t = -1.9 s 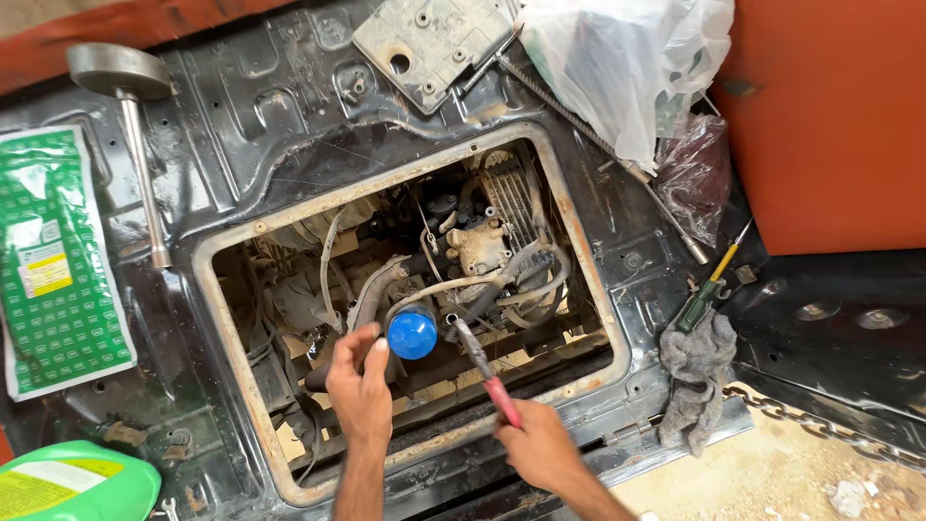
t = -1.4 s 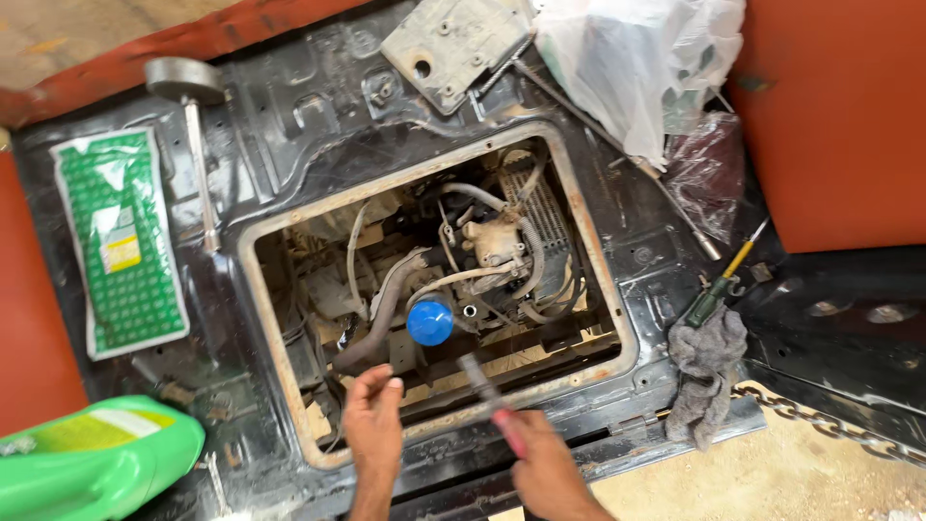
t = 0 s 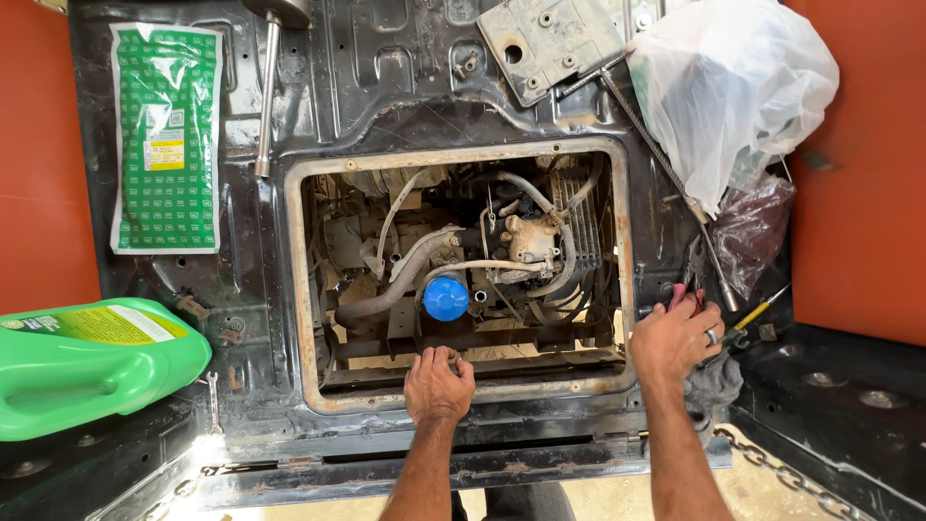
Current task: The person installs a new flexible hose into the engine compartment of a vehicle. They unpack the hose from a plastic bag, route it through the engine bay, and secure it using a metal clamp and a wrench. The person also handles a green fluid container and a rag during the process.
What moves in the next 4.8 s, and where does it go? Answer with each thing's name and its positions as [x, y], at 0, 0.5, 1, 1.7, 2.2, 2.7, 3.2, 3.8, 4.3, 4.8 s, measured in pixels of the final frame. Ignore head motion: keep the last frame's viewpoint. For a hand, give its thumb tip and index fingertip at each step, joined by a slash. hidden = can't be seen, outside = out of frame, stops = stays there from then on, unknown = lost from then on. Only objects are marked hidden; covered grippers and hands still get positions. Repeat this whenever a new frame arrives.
dusty grey ribbed hose: [564, 236] [564, 236] [568, 235] [578, 219] [578, 233] [580, 237] [562, 222] [539, 218] [535, 220] [503, 241]
left hand: [459, 360]/[450, 358] [458, 361]/[449, 360] [451, 361]/[442, 358] [449, 356]/[442, 358] [448, 338]/[443, 336] [580, 231]/[562, 224] [577, 201]/[573, 213] [552, 196]/[553, 210] [546, 219]/[541, 224] [525, 242]/[525, 248]
right hand: [654, 306]/[687, 299] [531, 311]/[532, 297] [534, 308]/[541, 313] [552, 309]/[558, 306] [512, 328]/[511, 310] [499, 339]/[502, 315] [594, 289]/[591, 272] [565, 216]/[564, 203] [552, 234]/[553, 244] [541, 254]/[542, 257]

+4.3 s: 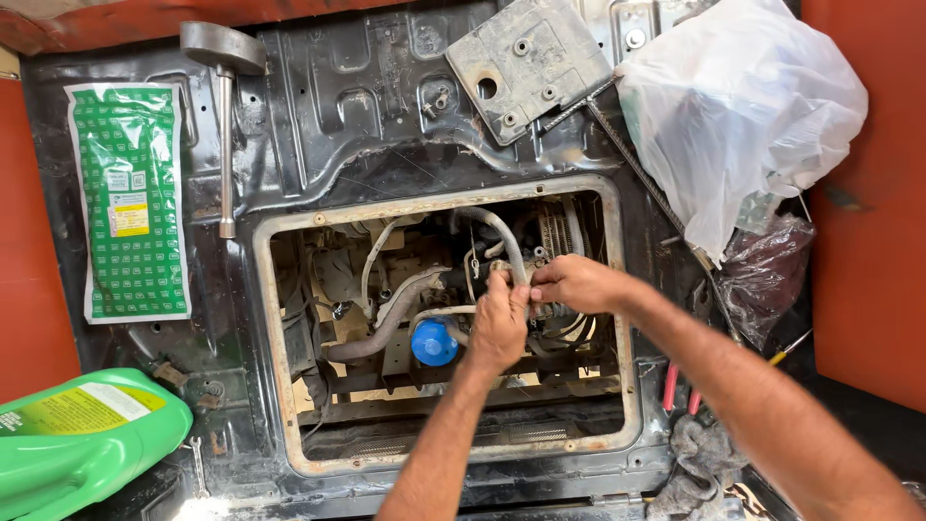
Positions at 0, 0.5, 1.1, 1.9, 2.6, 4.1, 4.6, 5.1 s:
dusty grey ribbed hose: [517, 268] [477, 288] [451, 267] [407, 249] [303, 327] [249, 460] outside outside
left hand: [521, 282]/[518, 282] [499, 307]/[501, 310] [475, 308]/[481, 317] [417, 307]/[422, 313] [323, 357]/[335, 337] [322, 450]/[290, 433] outside [274, 425]/[256, 415]
right hand: [529, 295]/[532, 302] [517, 319]/[519, 320] [487, 326]/[492, 328] [511, 300]/[508, 305] [559, 263]/[551, 251] unknown

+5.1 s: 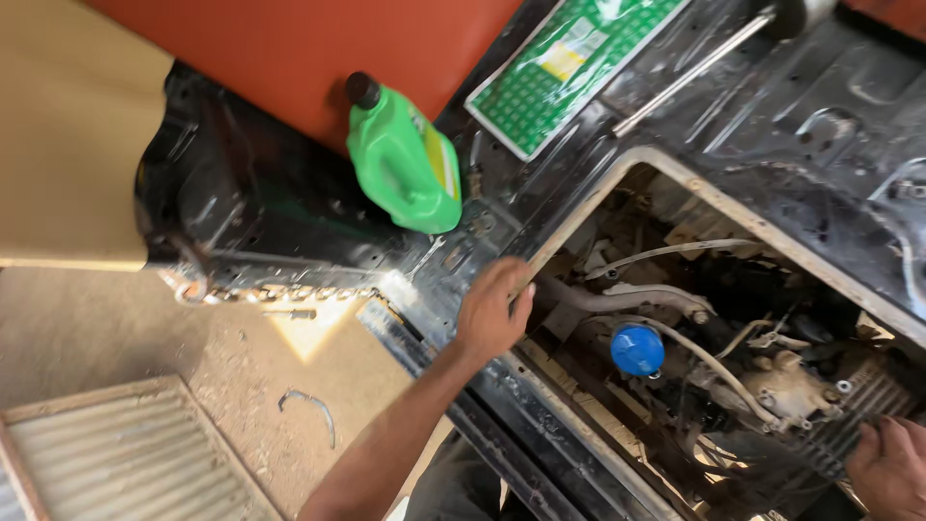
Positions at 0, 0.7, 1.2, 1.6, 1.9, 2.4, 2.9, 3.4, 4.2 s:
green plastic parts bag: [574, 55] [574, 55] [574, 55] [574, 55] [574, 55] [571, 85] [665, 308] [604, 498] outside
left hand: [520, 292]/[519, 274] [580, 139]/[556, 106] [561, 152]/[545, 118] [558, 153]/[544, 116] [560, 151]/[546, 114] [562, 131]/[556, 120] [549, 320]/[553, 298] [574, 464]/[576, 390] outside

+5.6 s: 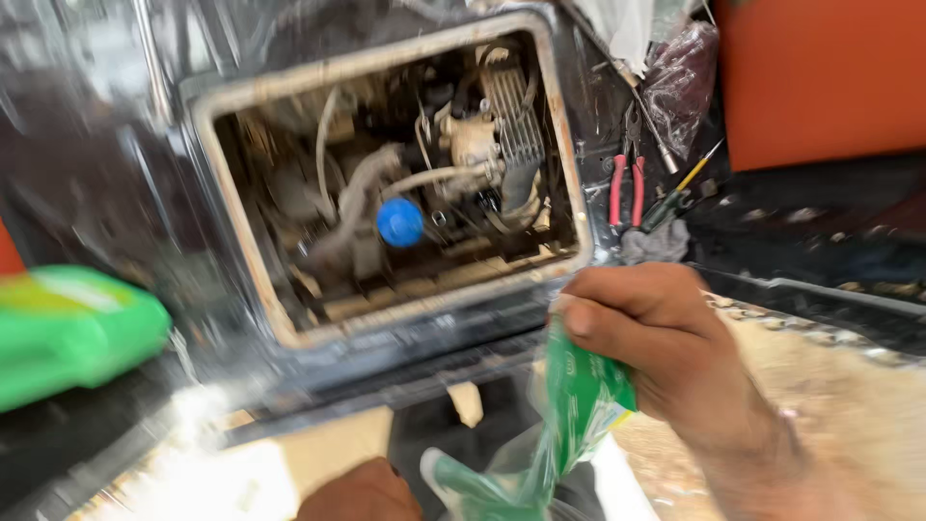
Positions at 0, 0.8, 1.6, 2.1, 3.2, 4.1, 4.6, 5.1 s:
green plastic parts bag: [557, 427] [391, 312] [398, 266] [388, 275] [386, 278] [390, 282] [168, 362] outside
black ribbed hose with clamps: hidden hidden [370, 205] [360, 216] [346, 220] [349, 225] [418, 274] [472, 333]
left hand: [432, 517]/[425, 515] [339, 348]/[346, 311] [349, 277]/[370, 261] [337, 301]/[356, 282] [341, 307]/[359, 291] [369, 315]/[393, 302] [156, 420]/[186, 384] outside
right hand: [576, 322]/[581, 344] [533, 261]/[520, 260] [515, 309]/[522, 291] [501, 311]/[504, 298] [486, 320]/[472, 295] [475, 300]/[477, 280] [514, 292]/[504, 285] [551, 306]/[535, 292]

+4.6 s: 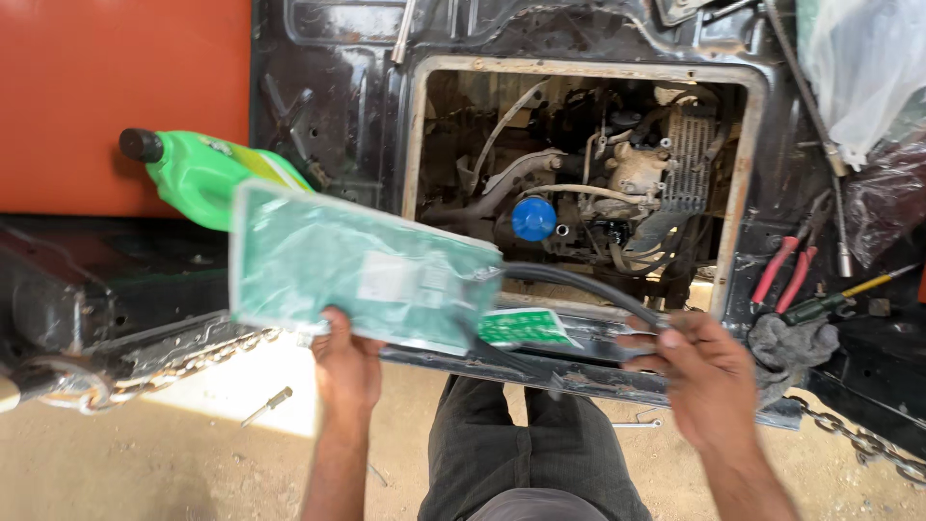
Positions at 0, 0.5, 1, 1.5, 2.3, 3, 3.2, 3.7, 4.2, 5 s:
green plastic parts bag: [365, 271] [225, 506] outside hidden hidden hidden hidden hidden hidden hidden
black ribbed hose with clamps: [576, 281] [613, 353] [597, 355] [515, 468] [505, 305] [567, 310] [583, 312] [578, 301] [592, 321] [592, 334]
left hand: [325, 314]/[349, 297] [264, 471]/[269, 460] [391, 430]/[392, 421] [523, 374]/[545, 379] [493, 299]/[510, 317] [522, 317]/[532, 331] [534, 321]/[533, 341] [526, 287]/[535, 278] [625, 350]/[598, 312] [595, 333]/[585, 349]
right hand: [668, 333]/[659, 323] [714, 359]/[699, 339] [698, 363]/[683, 346] outside [636, 348]/[644, 323] [713, 285]/[707, 267] [729, 265]/[735, 254] [690, 278]/[690, 249] [628, 312]/[630, 288] [613, 338]/[609, 317]

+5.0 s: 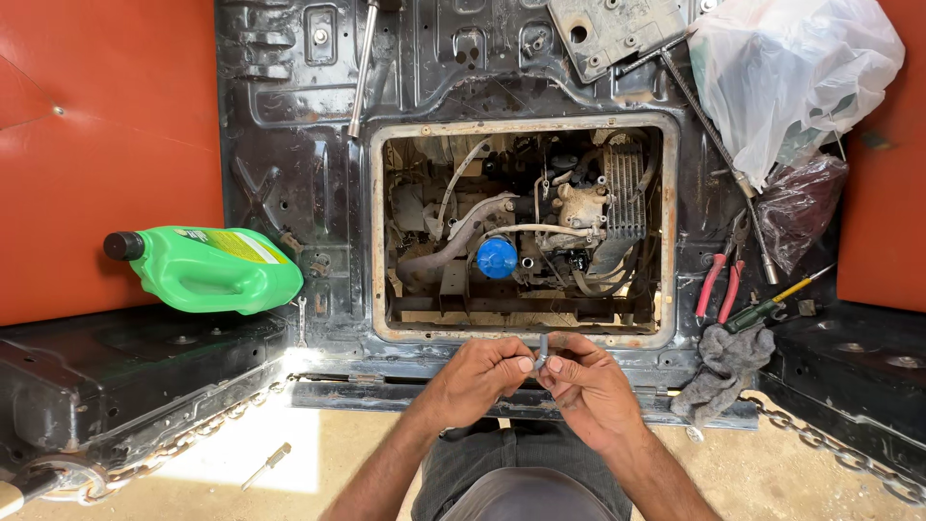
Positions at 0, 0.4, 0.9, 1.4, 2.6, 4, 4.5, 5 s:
black ribbed hose with clamps: [532, 362] [528, 367] [524, 364] [535, 365] [534, 350] [544, 361] [528, 309] [546, 309]
left hand: [531, 363]/[526, 377] [519, 371]/[519, 365] [522, 366]/[518, 362] [527, 366]/[522, 373] [538, 336]/[533, 334] [562, 350]/[561, 340] [554, 312]/[543, 309] [563, 326]/[558, 277]
right hand: [553, 361]/[549, 342] [547, 379]/[538, 362] [537, 380]/[551, 373] [556, 377]/[555, 363] [544, 348]/[544, 338] [576, 352]/[564, 360] [591, 308]/[588, 300] [559, 306]/[556, 304]

